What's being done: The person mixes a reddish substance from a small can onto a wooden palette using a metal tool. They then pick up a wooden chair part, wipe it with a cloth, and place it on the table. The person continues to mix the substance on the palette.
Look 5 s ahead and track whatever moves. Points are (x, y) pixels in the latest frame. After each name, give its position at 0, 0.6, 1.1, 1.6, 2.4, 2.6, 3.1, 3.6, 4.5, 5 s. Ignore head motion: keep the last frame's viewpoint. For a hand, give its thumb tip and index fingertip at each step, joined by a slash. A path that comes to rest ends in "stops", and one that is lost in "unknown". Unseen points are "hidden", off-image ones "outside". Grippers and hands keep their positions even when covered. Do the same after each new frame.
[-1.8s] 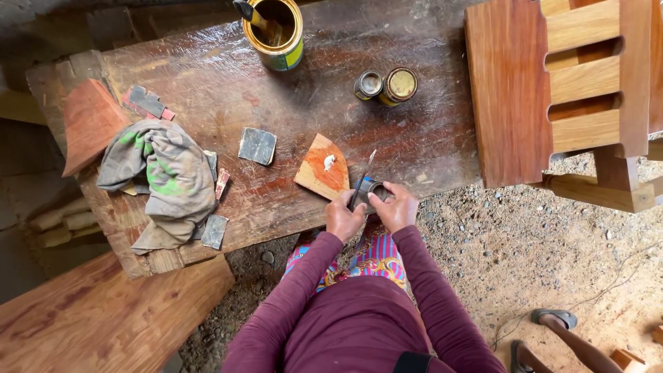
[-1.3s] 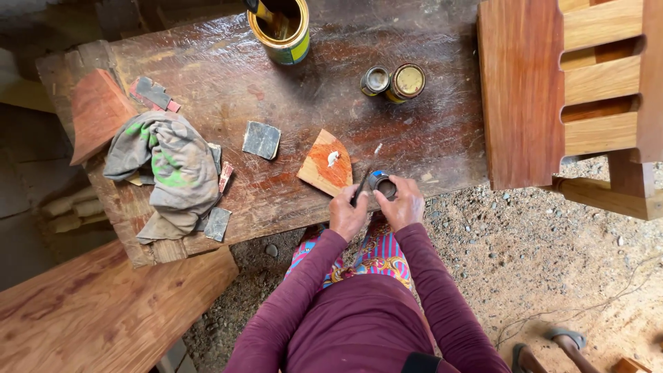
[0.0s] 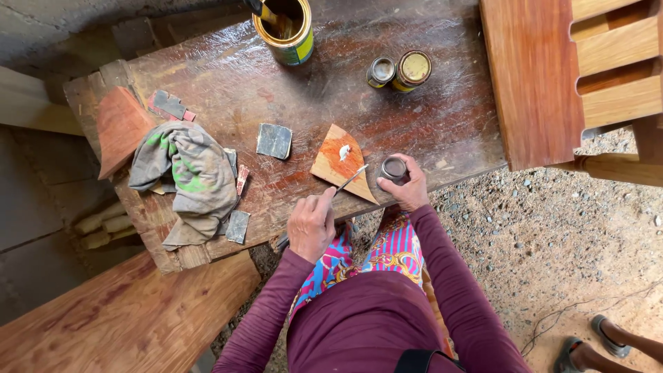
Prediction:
small tin with blue label: (394, 170) (392, 171) (392, 174) (387, 177) (393, 173) (393, 174) (384, 175) (377, 174) (258, 146) (217, 157)
small grey tin lid: (395, 167) (392, 163) (392, 166) (388, 170) (395, 174) (396, 175) (388, 176) (381, 175) (256, 149) (206, 163)
thin metal tool with dark handle: (331, 195) (338, 198) (345, 199) (350, 194) (341, 189) (318, 179) (292, 181) stops
grey rag with green marks: (186, 176) (186, 176) (186, 176) (186, 176) (186, 176) (186, 176) (186, 176) (165, 182) (26, 257) (125, 206)
left hand: (328, 208)/(332, 189) (331, 216)/(344, 190) (339, 218)/(349, 191) (348, 207)/(352, 183) (339, 195)/(340, 184) (318, 186)/(319, 173) (289, 190)/(294, 176) (221, 175)/(207, 164) (16, 271)/outside (133, 131)/(95, 138)
right hand: (380, 180)/(392, 159) (375, 181)/(384, 160) (374, 183)/(386, 162) (370, 187)/(386, 163) (387, 185)/(402, 158) (384, 183)/(401, 161) (376, 184)/(389, 161) (368, 183)/(379, 159) (246, 148)/(249, 121) (200, 155)/(191, 126)

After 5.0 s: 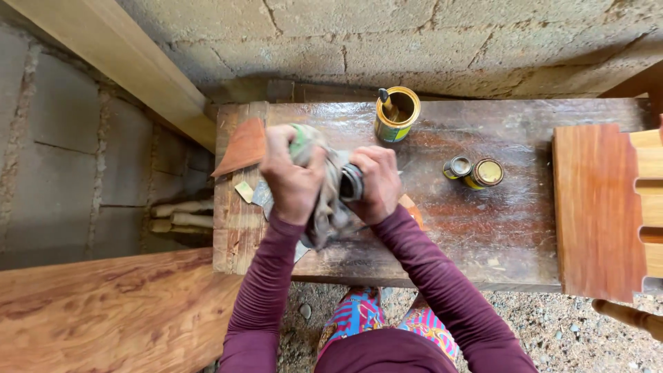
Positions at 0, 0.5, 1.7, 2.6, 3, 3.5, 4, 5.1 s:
small tin with blue label: (354, 182) (370, 175) (382, 179) (414, 179) (487, 227) (478, 248) (470, 252) (454, 254)
small grey tin lid: (346, 183) hidden hidden (354, 164) (394, 183) (429, 199) stops
thin metal tool with dark handle: (362, 232) (362, 232) (362, 232) (362, 232) (362, 232) (362, 232) (362, 232) (396, 248)
grey rag with green marks: (316, 184) (348, 187) (375, 206) (359, 194) (370, 199) (382, 199) (366, 153) (362, 162)
left hand: (315, 147)/(297, 143) (346, 149)/(340, 136) (382, 186)/(381, 163) (338, 165)/(356, 152) (399, 175)/(405, 163) (412, 180)/(416, 166) (374, 137)/(363, 103) (412, 253)/(415, 247)
right hand: (340, 178)/(354, 156) (355, 169)/(369, 148) (380, 179)/(386, 161) (387, 184)/(412, 163) (467, 224)/(496, 218) (465, 250)/(490, 241) (457, 255)/(481, 242) (444, 260)/(461, 241)

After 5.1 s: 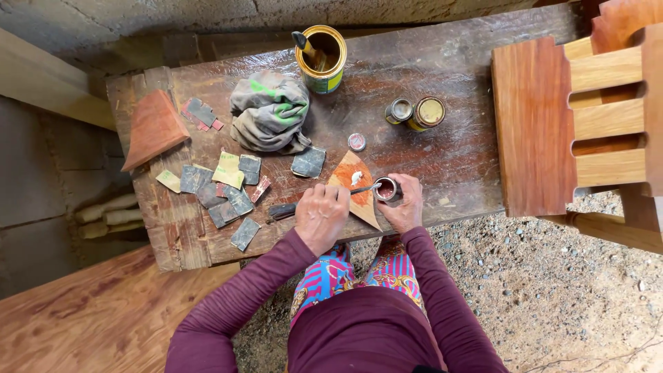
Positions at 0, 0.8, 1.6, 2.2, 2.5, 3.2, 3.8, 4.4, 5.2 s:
small tin with blue label: (387, 191) (389, 188) (383, 191) (382, 183) (386, 185) (402, 190) (400, 191) (398, 193) (379, 192)
thin metal tool with dark handle: (321, 201) (335, 197) (341, 198) (337, 199) (335, 201) (319, 200) (319, 210) (324, 216) (327, 213)
left hand: (339, 202)/(340, 196) (374, 207)/(370, 203) (357, 203)/(355, 198) (341, 199)/(343, 195) (341, 202)/(343, 193) (326, 202)/(330, 191) (324, 212)/(329, 203) (331, 218)/(332, 206) (339, 218)/(344, 201)
right hand: (379, 198)/(391, 176) (378, 198)/(393, 175) (381, 196)/(389, 175) (374, 193)/(389, 171) (372, 194)/(388, 173) (392, 197)/(412, 179) (391, 199)/(414, 177) (389, 200)/(407, 183) (371, 198)/(387, 179)

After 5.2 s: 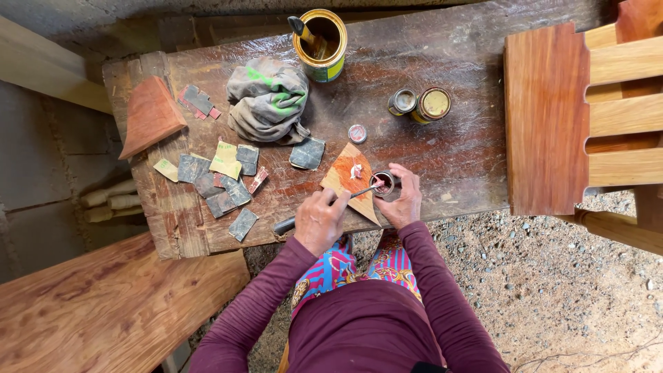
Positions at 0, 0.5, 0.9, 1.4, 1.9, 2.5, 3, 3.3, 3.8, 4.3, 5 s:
small tin with blue label: (384, 183) (382, 188) (390, 184) (391, 181) (387, 185) (402, 182) (400, 181) (402, 186) (396, 184) (390, 184) (397, 176)
thin metal tool with dark handle: (329, 204) (332, 198) (332, 193) (330, 201) (338, 203) (317, 193) (318, 194) (329, 196) (345, 190) (339, 196) (319, 188)
left hand: (341, 210)/(347, 193) (359, 201)/(356, 194) (348, 201)/(354, 186) (339, 205)/(348, 190) (352, 211)/(350, 202) (323, 195)/(329, 185) (324, 206)/(334, 188) (329, 204)/(343, 189) (364, 196)/(364, 186) (359, 195)/(358, 191) (328, 189)/(333, 180)
right hand: (375, 189)/(393, 171) (380, 195)/(390, 174) (385, 190)/(397, 172) (382, 193)/(400, 169) (385, 196)/(396, 175) (391, 189)/(410, 173) (391, 191)/(410, 170) (391, 192)/(408, 173) (389, 193)/(402, 171) (389, 193)/(397, 175) (385, 187)/(402, 167)

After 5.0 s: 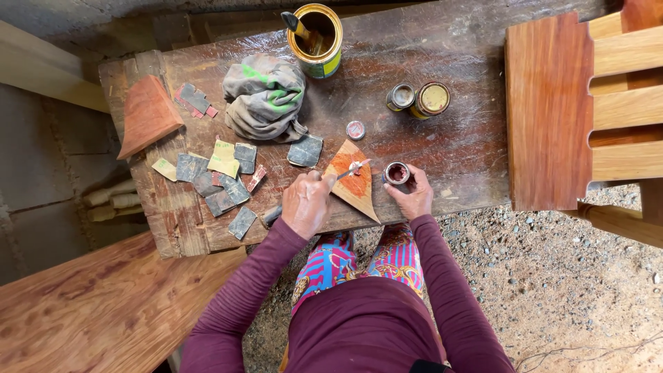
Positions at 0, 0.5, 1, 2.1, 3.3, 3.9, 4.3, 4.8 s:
small tin with blue label: (396, 174) (386, 166) (386, 166) (386, 166) (386, 166) (386, 166) (391, 172) (454, 133)
small grey tin lid: (355, 130) (355, 130) (349, 119) (393, 169) hidden hidden (392, 173) (454, 132)
thin metal tool with dark handle: (317, 189) (309, 184) (302, 185) (306, 190) (306, 192) (311, 188) stops
left hand: (326, 190)/(331, 180) (302, 194)/(315, 176) (298, 197)/(306, 179) (301, 201)/(308, 183) (300, 205)/(307, 188) (313, 204)/(316, 188) (314, 193)/(315, 182) (316, 197)/(318, 182)
right hand: (385, 185)/(402, 165) (416, 176)/(426, 153) (340, 124)/(356, 103) (390, 177)/(398, 170) (368, 143)/(383, 127) (383, 147)/(401, 128) (382, 183)/(402, 157) (438, 148)/(471, 129)

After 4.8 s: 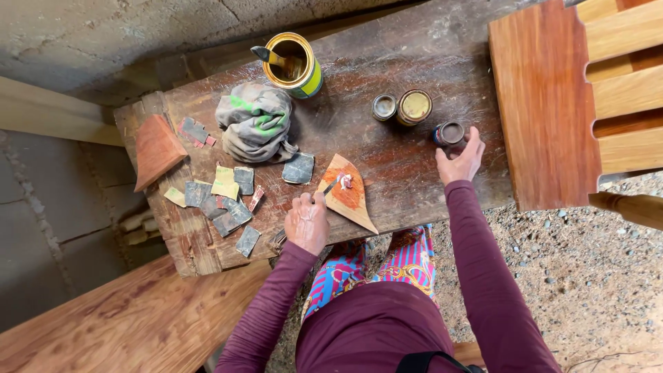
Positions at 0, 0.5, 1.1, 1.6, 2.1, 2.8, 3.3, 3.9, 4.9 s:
thin metal tool with dark handle: (311, 205) (317, 204) (321, 207) (329, 199) (332, 197) (331, 199) (337, 178) (375, 127) (365, 120)
gold tin lid with red underside: (415, 105) (416, 104) (415, 117) (437, 121) (439, 133) (450, 128) (448, 137) (446, 147) (448, 149)
left hand: (317, 215)/(316, 200) (320, 214)/(318, 200) (321, 217)/(322, 201) (325, 209)/(334, 188) (329, 206)/(338, 186) (332, 205)/(334, 192) (336, 183)/(341, 169) (395, 139)/(392, 139) (382, 131)/(380, 129)
right hand: (437, 150)/(469, 127) (408, 130)/(429, 99) (409, 123)/(425, 101) (455, 113)/(447, 113) (461, 126)/(443, 124) (470, 126)/(459, 121) (468, 134)/(453, 128) (466, 144)/(454, 133) (467, 148)/(459, 138)

